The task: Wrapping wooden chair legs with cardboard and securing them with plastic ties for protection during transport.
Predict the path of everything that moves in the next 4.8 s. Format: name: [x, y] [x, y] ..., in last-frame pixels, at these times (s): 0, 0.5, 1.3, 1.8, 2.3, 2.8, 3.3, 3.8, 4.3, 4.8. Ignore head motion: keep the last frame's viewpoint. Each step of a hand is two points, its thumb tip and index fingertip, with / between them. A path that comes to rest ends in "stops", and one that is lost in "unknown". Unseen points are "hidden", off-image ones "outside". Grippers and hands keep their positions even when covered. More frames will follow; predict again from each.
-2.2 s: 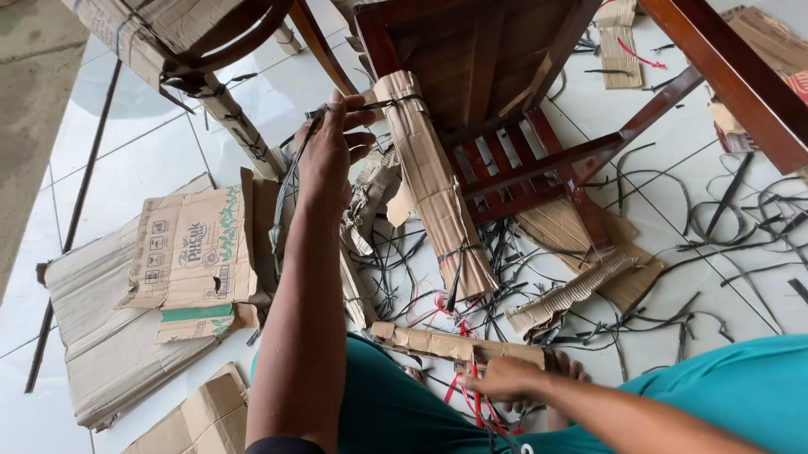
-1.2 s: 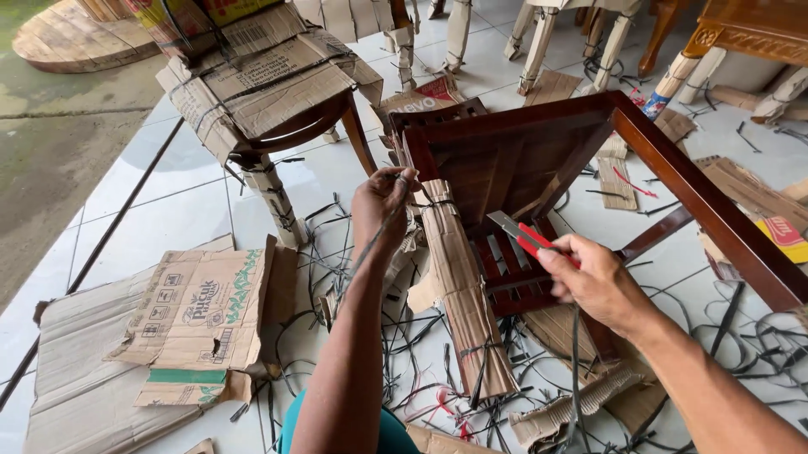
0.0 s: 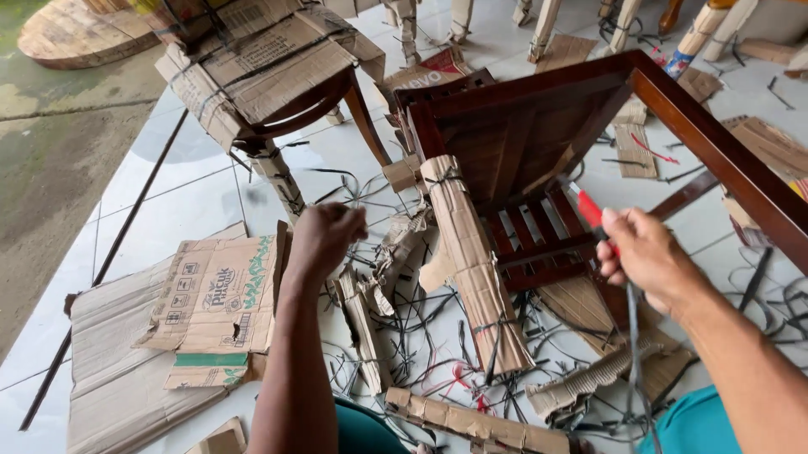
red utility knife: [590, 211] [540, 401] outside outside outside outside outside outside outside hidden
black plastic tie strip: [635, 347] hidden hidden hidden [632, 307] [562, 332] [616, 306] [545, 233] [509, 240] [493, 220]
left hand: [360, 215]/[361, 233] [450, 262]/[455, 289] [463, 263]/[474, 290] [461, 262]/[467, 296] [478, 268]/[449, 303] [566, 314]/[564, 289] [581, 349]/[568, 369] [472, 259]/[466, 259] [450, 223]/[449, 235] [456, 218]/[464, 219]
right hand: [604, 218]/[593, 233] [540, 401]/[554, 405] [558, 394]/[558, 397] [561, 367]/[557, 371] [637, 273]/[640, 276] [573, 329]/[566, 331] [581, 339]/[544, 330] [566, 257]/[549, 264] [525, 247]/[512, 240] [495, 219]/[488, 252]

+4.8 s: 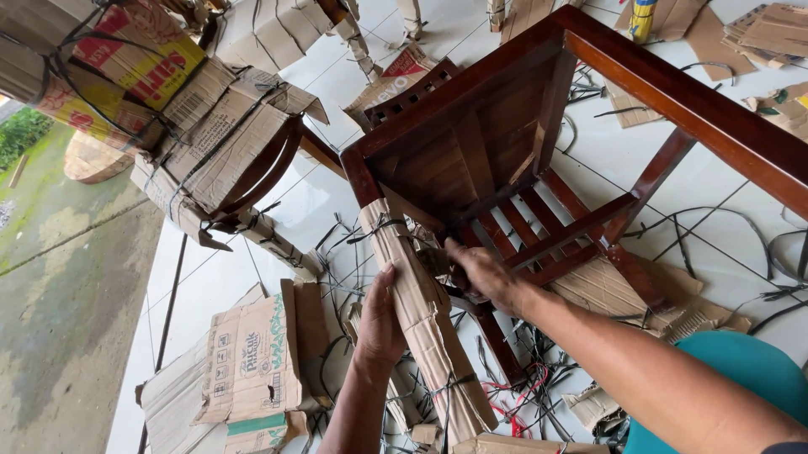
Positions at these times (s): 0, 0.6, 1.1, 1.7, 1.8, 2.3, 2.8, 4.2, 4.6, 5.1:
black plastic tie strip: [447, 245] [416, 240] [399, 277] [426, 257] [420, 258] [426, 256] [365, 261] [394, 269] [397, 295] [402, 302]
left hand: [392, 269]/[404, 264] [393, 267]/[405, 272] [406, 251]/[415, 273] [412, 251]/[413, 269] [409, 253]/[410, 270] [379, 268]/[390, 274] [356, 260]/[369, 263] [390, 239]/[402, 250] [393, 259]/[393, 243] [395, 264]/[398, 257]
right hand: [448, 245]/[453, 279] [420, 246]/[436, 274] [421, 279]/[415, 267] [439, 275]/[417, 277] [439, 272]/[413, 272] [451, 277]/[420, 268] [427, 253]/[434, 266] [410, 232]/[409, 239] [400, 260]/[406, 260] [404, 248]/[396, 244]

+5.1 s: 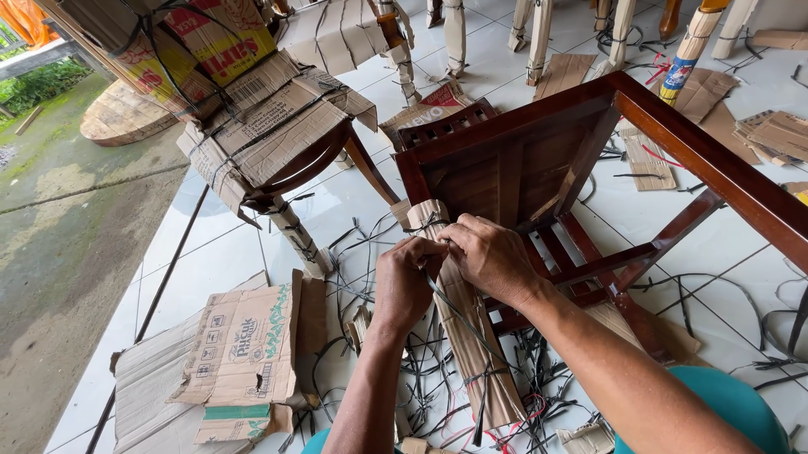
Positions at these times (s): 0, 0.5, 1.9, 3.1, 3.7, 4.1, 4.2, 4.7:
black plastic tie strip: [442, 294] [441, 295] [432, 249] [437, 240] [432, 248] [431, 255] stops
left hand: [443, 257]/[448, 251] [432, 254]/[439, 251] [401, 243]/[408, 266] [436, 248]/[443, 251] [431, 263]/[415, 231] [420, 263]/[429, 256] [425, 268]/[434, 255] [414, 268]/[415, 281]
right hand: [451, 245]/[444, 240] [450, 248]/[463, 248] [425, 236]/[441, 255] [447, 243]/[443, 232] [441, 249]/[436, 250] [438, 249]/[440, 260] [440, 249]/[442, 262] [470, 230]/[478, 245]

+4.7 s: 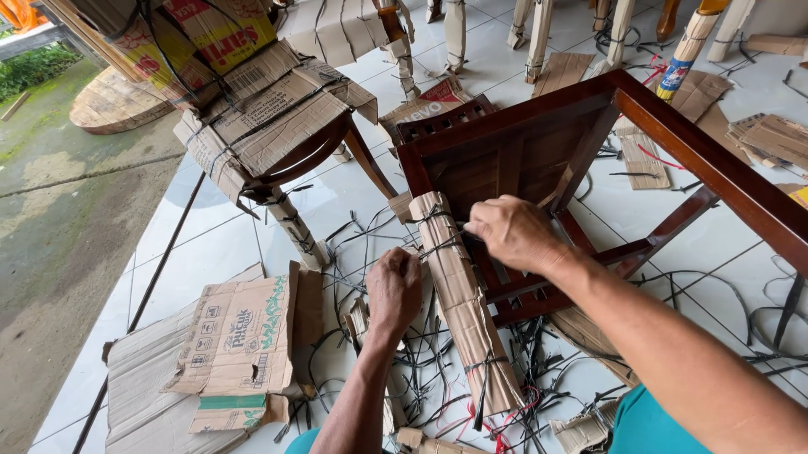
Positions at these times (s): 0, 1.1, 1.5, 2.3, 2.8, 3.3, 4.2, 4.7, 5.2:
red utility knife: hidden outside outside outside [590, 310] [469, 277] [596, 342] outside outside
black plastic tie strip: [439, 246] [468, 235] [491, 276] [432, 239] [426, 238] [419, 239] [449, 246] stops
black plastic tie strip: hidden hidden hidden hidden [618, 435] [571, 398] outside outside [479, 366]
left hand: [416, 258]/[416, 270] [430, 252]/[414, 259] [469, 264]/[473, 255] [440, 239]/[444, 246] [423, 222]/[428, 233] [415, 229]/[421, 240] [360, 247]/[372, 257] [370, 311]/[375, 309] [453, 368]/[456, 371]
right hand: [473, 221]/[481, 236] [510, 221]/[524, 241] [512, 283]/[512, 303] outside [577, 296]/[583, 295] [484, 282]/[483, 251] [588, 339]/[597, 339] outside [510, 392]/[499, 350]

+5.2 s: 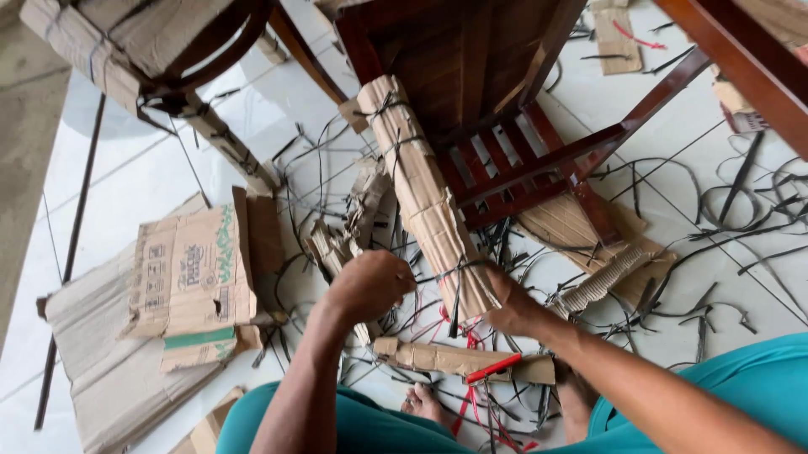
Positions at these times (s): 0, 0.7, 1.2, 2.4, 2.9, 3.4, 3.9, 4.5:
black plastic tie strip: [436, 275] hidden hidden [417, 204] [423, 200] [425, 200] [427, 201] [430, 195]
left hand: [408, 282]/[413, 284] [383, 201]/[421, 224] [390, 224]/[411, 243] [406, 207]/[402, 199] [420, 211]/[427, 204] [422, 217]/[429, 206] [439, 218]/[432, 209] [434, 205]/[426, 210]
right hand: [470, 294]/[456, 256] [479, 225]/[463, 248] [455, 235]/[439, 251] [443, 198]/[449, 206] [432, 201]/[438, 208] [430, 193]/[438, 191] [427, 191]/[440, 203] [435, 183]/[442, 202]

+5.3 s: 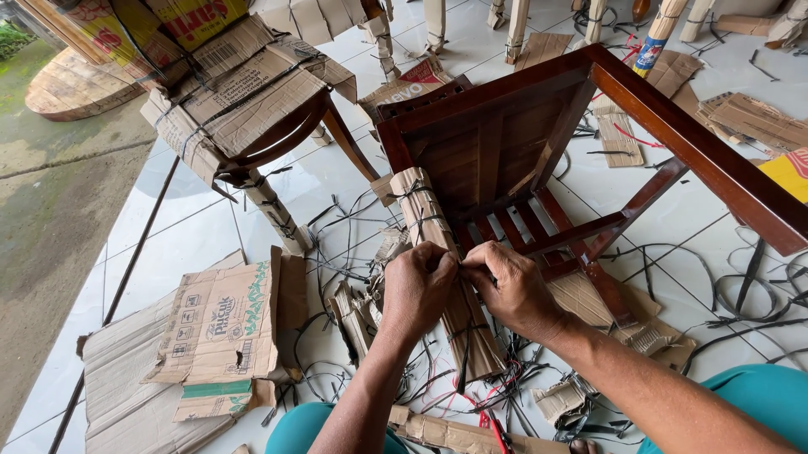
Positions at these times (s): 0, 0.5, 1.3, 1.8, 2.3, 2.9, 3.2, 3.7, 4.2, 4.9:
black plastic tie strip: [460, 265] [450, 262] [449, 271] [462, 271] [461, 284] [467, 275] [471, 280] stops
left hand: [452, 261]/[455, 266] [445, 256]/[446, 258] [444, 279]/[442, 268] [462, 278]/[453, 282] [451, 304]/[437, 297] [457, 286]/[460, 293] [462, 279]/[462, 281] [473, 289]/[464, 286] [475, 288]/[467, 283] [460, 286]/[467, 279]
right hand: [466, 269]/[464, 268] [466, 265]/[457, 267] [469, 265]/[460, 280] [472, 266]/[471, 271] [485, 291]/[494, 302] [478, 269]/[477, 291] [479, 274]/[482, 295] [480, 279]/[479, 297] [481, 284]/[470, 294] [483, 279]/[484, 288]

